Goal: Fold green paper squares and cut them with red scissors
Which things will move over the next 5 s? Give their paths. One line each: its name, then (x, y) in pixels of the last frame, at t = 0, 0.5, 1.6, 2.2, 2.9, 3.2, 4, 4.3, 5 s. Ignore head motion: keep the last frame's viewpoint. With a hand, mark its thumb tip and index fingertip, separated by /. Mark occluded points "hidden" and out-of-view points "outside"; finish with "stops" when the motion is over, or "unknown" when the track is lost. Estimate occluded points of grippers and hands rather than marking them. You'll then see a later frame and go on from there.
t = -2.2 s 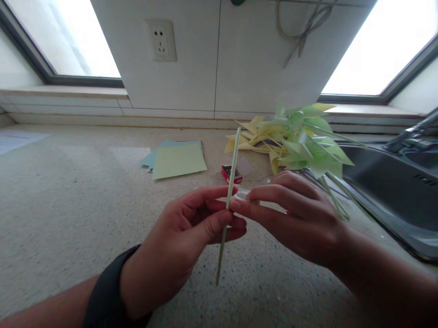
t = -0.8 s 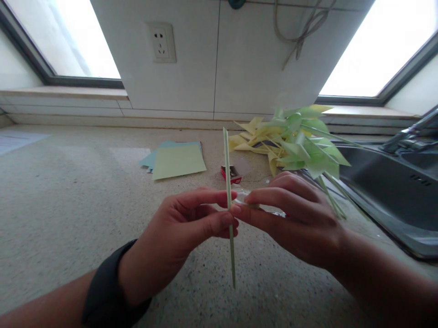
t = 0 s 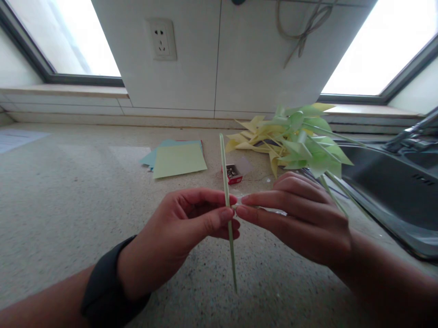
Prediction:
thin rolled green paper stick: (229, 211) (221, 213) (211, 229) (205, 222) (202, 209) (202, 207) (204, 212) (203, 216) (202, 212)
small roll of clear tape: (243, 201) (236, 203) (223, 225) (216, 218) (208, 216) (208, 213) (218, 221) (215, 226) (210, 233)
red-handled scissors: (283, 213) hidden (298, 220) (290, 216) (277, 211) (260, 207) (252, 214) (251, 215) (256, 210)
left hand: (238, 210)/(240, 204) (230, 208)/(230, 205) (223, 213)/(226, 209) (217, 214)/(223, 210) (212, 208)/(217, 203) (212, 206)/(217, 203) (216, 211)/(223, 205) (217, 216)/(226, 209) (214, 207)/(220, 202)
right hand: (261, 220)/(240, 210) (251, 215)/(233, 209) (299, 218)/(297, 215) unknown

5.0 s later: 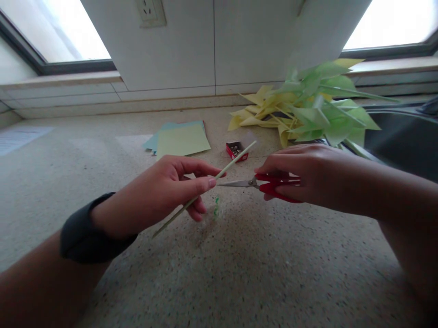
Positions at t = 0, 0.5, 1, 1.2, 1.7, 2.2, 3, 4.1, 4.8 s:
thin rolled green paper stick: (206, 188) (205, 172) (202, 167) (203, 167) (213, 172) (226, 175) (229, 171) (240, 177) (248, 175)
small roll of clear tape: (216, 208) (216, 208) (215, 234) (226, 207) (267, 162) hidden hidden hidden hidden
red-handled scissors: (264, 184) (266, 178) (280, 188) stops
left hand: (218, 182)/(225, 178) (213, 163)/(216, 162) (209, 155)/(210, 156) (210, 156)/(210, 158) (218, 161)/(219, 163) (233, 167)/(231, 166) (244, 187)/(238, 167) (252, 200)/(263, 163) (258, 201)/(248, 200)
right hand: (267, 191)/(262, 184) (271, 184)/(274, 185) (221, 237)/(201, 225) (230, 207)/(221, 192) (263, 159)/(263, 158) (241, 158)/(237, 169) (233, 170)/(235, 178) (241, 185)/(238, 196) (252, 175)/(252, 186)

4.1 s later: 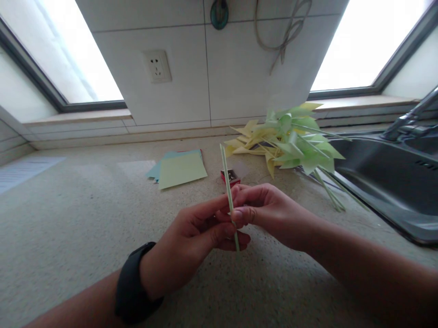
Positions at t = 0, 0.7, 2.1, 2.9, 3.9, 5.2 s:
thin rolled green paper stick: (231, 205) (238, 204) (207, 195) (191, 191) (184, 192) (184, 192)
light green paper square: (182, 170) (182, 170) (182, 170) (182, 170) (176, 168) (209, 233)
left hand: (239, 227)/(245, 196) (242, 228)/(236, 227) (196, 211)/(198, 207) (177, 196)/(178, 187) (163, 178)/(163, 172) (163, 217)/(174, 224)
right hand: (229, 214)/(228, 223) (236, 207)/(239, 214) (250, 202)/(243, 195) (262, 209)/(255, 206) (258, 198)/(265, 199) (243, 225)/(240, 221)

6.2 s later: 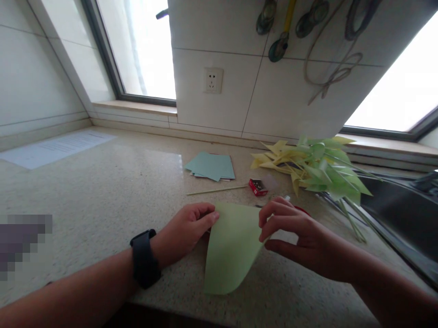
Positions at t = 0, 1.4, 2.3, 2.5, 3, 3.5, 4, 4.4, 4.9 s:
left hand: (223, 215)/(223, 225) (226, 218)/(229, 234) (230, 226)/(235, 224) (232, 229)/(231, 220) (230, 224)/(227, 214) (228, 224)/(225, 216) (228, 225)/(227, 213) (226, 225)/(228, 213) (226, 233)/(232, 220)
right hand: (265, 247)/(264, 246) (239, 222)/(240, 219) (242, 218)/(239, 217) (242, 217)/(240, 214) (243, 218)/(241, 215) (245, 218)/(241, 216) (246, 219)/(242, 218) (247, 220)/(243, 217) (250, 224)/(246, 220)

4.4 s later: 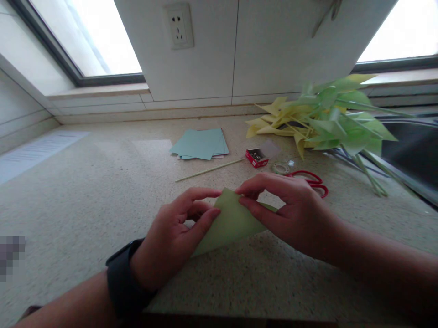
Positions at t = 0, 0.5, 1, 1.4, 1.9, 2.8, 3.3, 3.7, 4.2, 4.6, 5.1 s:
light green paper square: (229, 223) (233, 235) (236, 237) (236, 237) (236, 237) (237, 238) (241, 244) stops
left hand: (219, 210)/(221, 195) (220, 220)/(225, 203) (219, 225)/(229, 206) (218, 227)/(229, 207) (218, 227)/(230, 208) (218, 227)/(231, 209) (221, 232)/(235, 213) stops
right hand: (244, 199)/(238, 197) (248, 205)/(242, 200) (251, 208)/(244, 207) (249, 212)/(243, 210) (250, 210)/(243, 208) (251, 212)/(243, 209) (248, 211)/(245, 208) (247, 212)/(246, 212) stops

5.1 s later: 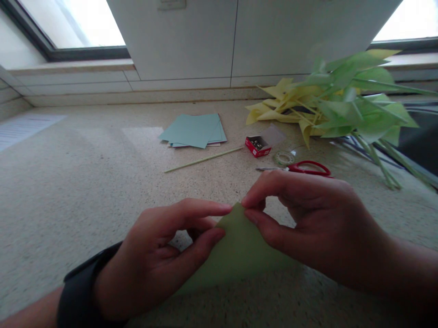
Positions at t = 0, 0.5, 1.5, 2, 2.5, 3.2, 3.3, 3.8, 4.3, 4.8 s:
right hand: (248, 212)/(246, 213) (249, 216)/(249, 217) (246, 214)/(249, 218) (246, 214)/(251, 217) (247, 216)/(249, 219) (244, 215)/(247, 217) (243, 214)/(246, 218) (244, 215)/(247, 217) (243, 213)/(244, 213) (243, 220)/(245, 216)

